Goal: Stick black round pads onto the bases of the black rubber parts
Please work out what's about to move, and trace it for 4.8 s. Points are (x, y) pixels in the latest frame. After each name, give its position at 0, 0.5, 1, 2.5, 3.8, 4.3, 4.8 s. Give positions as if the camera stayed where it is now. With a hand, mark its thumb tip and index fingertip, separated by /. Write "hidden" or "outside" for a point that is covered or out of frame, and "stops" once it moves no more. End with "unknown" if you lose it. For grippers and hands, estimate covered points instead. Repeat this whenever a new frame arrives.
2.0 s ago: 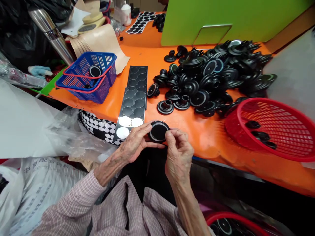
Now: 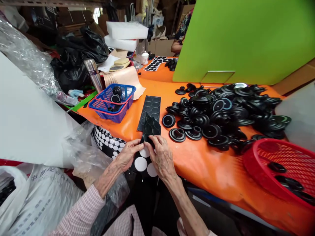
black rubber part: (177, 135) (177, 135) (180, 135) (164, 154) (153, 150) (114, 99) (114, 99)
black round pad: hidden (153, 145) (180, 153) (164, 154) (153, 150) (114, 99) (114, 99)
black pad sheet with white circles: (147, 148) (146, 151) (144, 153) (144, 153) (144, 153) (144, 153) (148, 155)
left hand: (147, 145)/(148, 145) (152, 141)/(147, 146) (184, 137)/(185, 130) (165, 160)/(171, 147) (153, 148)/(155, 142) (131, 123)/(127, 124) (153, 146)/(150, 144)
right hand: (146, 142)/(145, 137) (161, 152)/(153, 147) (197, 158)/(193, 159) (177, 157)/(173, 160) (158, 148)/(160, 152) (141, 116)/(141, 119) (153, 150)/(155, 144)

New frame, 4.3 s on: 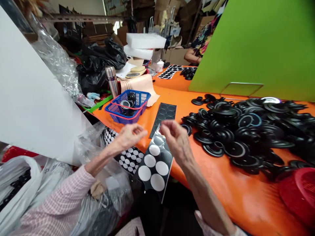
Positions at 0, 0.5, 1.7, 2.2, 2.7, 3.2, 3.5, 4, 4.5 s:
black rubber part: (186, 129) (186, 129) (187, 129) (189, 126) (181, 160) (180, 161) (180, 162) (175, 160) (162, 144)
black round pad: hidden hidden (202, 160) (216, 172) (185, 162) (181, 162) (181, 163) (176, 161) (162, 145)
black pad sheet with white circles: (156, 161) (163, 165) (160, 149) stops
left hand: (148, 129)/(143, 130) (170, 156)/(165, 153) (187, 131)/(189, 122) (193, 127)/(187, 122) (183, 168)/(184, 152) (182, 169)/(184, 153) (181, 165)/(183, 155) (178, 162)/(176, 153) (163, 140)/(162, 133)
right hand: (160, 124)/(159, 126) (169, 161)/(170, 154) (212, 164)/(206, 168) (230, 176)/(226, 181) (198, 166)/(191, 171) (194, 166)/(188, 170) (192, 166)/(187, 171) (187, 166)/(184, 170) (166, 140)/(168, 147)

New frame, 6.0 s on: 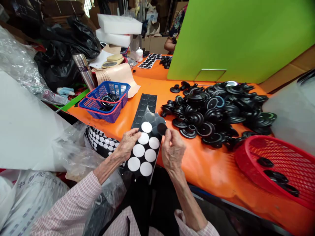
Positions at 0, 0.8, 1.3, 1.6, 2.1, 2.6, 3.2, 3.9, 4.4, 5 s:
black rubber part: (188, 132) (193, 131) (189, 132) (178, 142) (175, 152) (174, 152) (171, 151) (158, 144) hidden hidden
black round pad: (162, 129) (201, 149) (201, 169) (200, 161) (177, 154) (176, 153) (173, 152) (158, 144) hidden hidden
black pad sheet with white circles: (146, 146) (144, 127) (144, 127) (144, 127) (144, 127) (144, 127) (144, 127) (144, 127) (143, 131) (144, 150)
left hand: (146, 133)/(145, 132) (192, 131)/(191, 127) (193, 125)/(186, 125) (181, 143)/(182, 140) (176, 157)/(181, 145) (176, 158)/(181, 147) (177, 152)/(176, 144) (157, 140)/(158, 134) (134, 125)/(131, 124) (151, 130)/(148, 132)
right hand: (167, 131)/(162, 135) (207, 154)/(201, 154) (211, 171)/(212, 160) (212, 161)/(205, 164) (189, 154)/(184, 158) (187, 155)/(183, 159) (182, 156)/(179, 158) (162, 142)/(163, 151) (150, 128)/(150, 125) (155, 136)/(153, 127)

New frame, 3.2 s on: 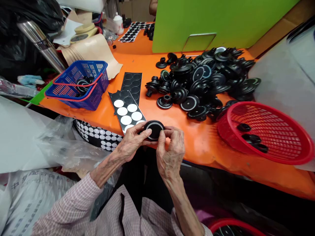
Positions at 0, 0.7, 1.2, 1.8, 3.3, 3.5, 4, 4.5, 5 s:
black rubber part: (154, 130) (137, 125) hidden hidden hidden hidden hidden hidden hidden
black rubber part: (165, 102) (165, 102) (165, 102) (165, 102) (167, 100) (162, 107) (153, 125) (153, 128) (152, 128)
black round pad: (154, 131) (138, 125) hidden hidden hidden hidden hidden hidden hidden
black round pad: hidden hidden hidden hidden (181, 131) (177, 132) (160, 128) (153, 128) (152, 128)
black pad sheet with white circles: (127, 113) (127, 113) (125, 115) (127, 133) (120, 118) stops
left hand: (156, 130)/(157, 123) (135, 121)/(139, 115) (110, 109)/(109, 108) (130, 112)/(129, 114) (170, 98)/(168, 96) (162, 96)/(160, 102) (152, 127)/(155, 115) (150, 132)/(154, 119) (151, 129)/(155, 122)
right hand: (164, 133)/(161, 136) (141, 122)/(145, 131) (130, 110)/(131, 107) (136, 117)/(135, 109) (188, 133)/(183, 133) (184, 134)/(183, 126) (170, 128)/(166, 131) (162, 128)/(159, 132) (160, 128)/(159, 132)

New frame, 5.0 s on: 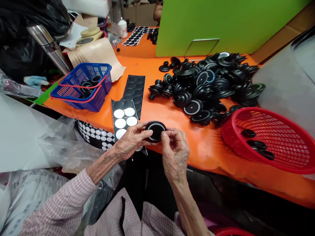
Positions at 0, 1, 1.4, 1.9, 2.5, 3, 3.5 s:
black rubber part: (156, 131) (121, 111) hidden hidden hidden hidden hidden
black round pad: (156, 132) (120, 111) hidden hidden hidden hidden hidden
black pad sheet with white circles: (125, 121) (125, 121) (123, 131) (124, 130) (122, 132) (123, 133) (129, 135)
left hand: (155, 132)/(159, 125) (119, 102)/(122, 97) (115, 109)/(111, 104) (120, 106)/(114, 110) (118, 106)/(114, 113) (119, 111)/(122, 115) (114, 114)/(113, 117)
right hand: (165, 132)/(163, 135) (120, 102)/(128, 110) (131, 112)/(134, 106) (136, 130)/(140, 119) (130, 117)/(126, 103) (126, 119)/(125, 106) (141, 116)/(140, 119)

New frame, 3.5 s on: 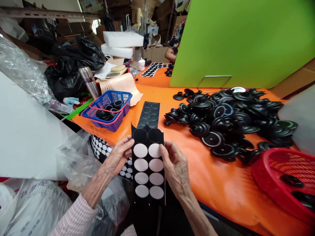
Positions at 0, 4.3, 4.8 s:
clear plastic bag: (78, 159) (91, 185) (84, 192)
left hand: (136, 139)/(132, 141) (40, 166)/(44, 163) unknown
right hand: (161, 144)/(158, 146) (110, 179)/(111, 176) (104, 165)/(103, 165)

